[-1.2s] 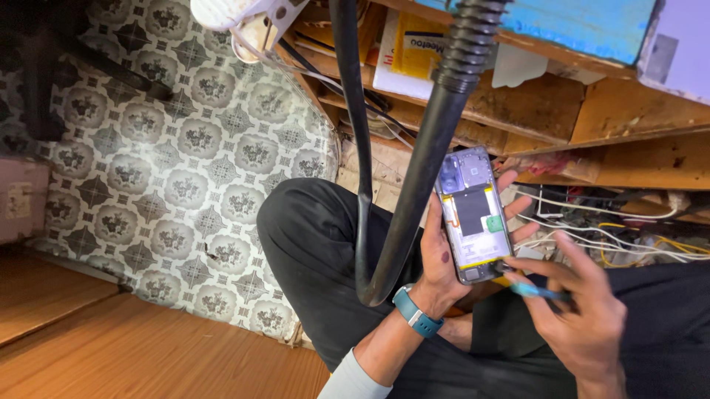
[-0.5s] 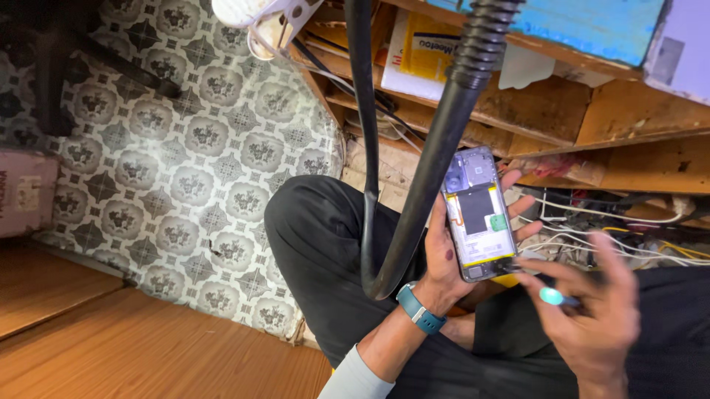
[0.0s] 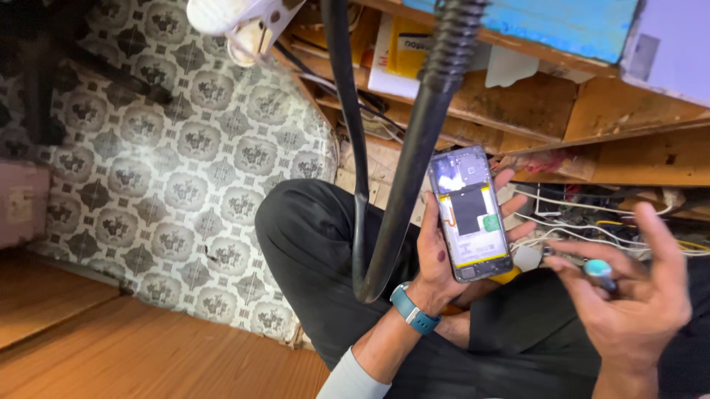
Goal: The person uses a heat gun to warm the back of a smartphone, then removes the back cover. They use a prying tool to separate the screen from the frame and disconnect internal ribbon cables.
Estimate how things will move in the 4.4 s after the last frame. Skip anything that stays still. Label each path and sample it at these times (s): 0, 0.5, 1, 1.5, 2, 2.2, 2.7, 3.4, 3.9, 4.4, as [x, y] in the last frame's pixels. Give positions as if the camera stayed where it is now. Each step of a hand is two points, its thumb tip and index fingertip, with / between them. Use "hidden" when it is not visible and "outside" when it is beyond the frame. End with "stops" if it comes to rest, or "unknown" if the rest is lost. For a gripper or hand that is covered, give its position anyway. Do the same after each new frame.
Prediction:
teal screwdriver: [602, 276] [510, 263] [592, 278] [560, 281] [532, 286] [540, 284] [552, 274] [511, 281] [495, 285] [531, 280]
small black phone component: [547, 252] [479, 244] [476, 239] stops
right hand: [559, 261]/[638, 211] [495, 260]/[525, 217] [560, 266]/[626, 260] [534, 272]/[606, 276] [540, 290]/[575, 287] [542, 281]/[587, 278] [529, 272]/[613, 269] [491, 285]/[559, 278] [491, 292]/[531, 286] [513, 279]/[581, 272]

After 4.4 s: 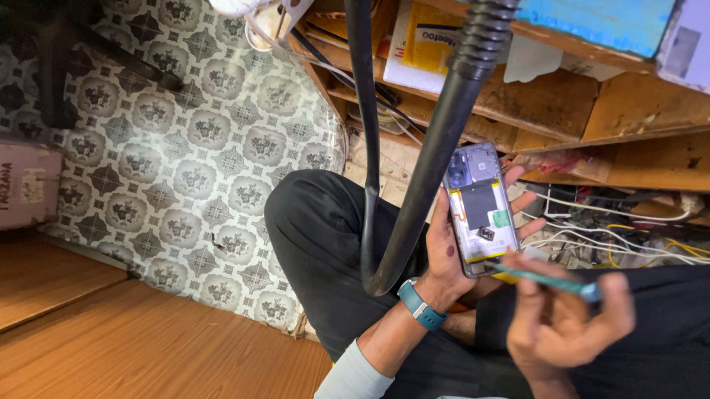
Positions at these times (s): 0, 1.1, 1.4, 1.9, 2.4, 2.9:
teal screwdriver: [544, 280] [522, 294] [597, 306] [570, 305] [537, 305] [603, 299]
small black phone component: [486, 234] [520, 260] [531, 268] [516, 267] hidden hidden
right hand: [524, 279]/[596, 274] [479, 283]/[521, 245] [529, 276]/[608, 251] [517, 274]/[567, 241] [503, 275]/[567, 247] [545, 272]/[618, 250]

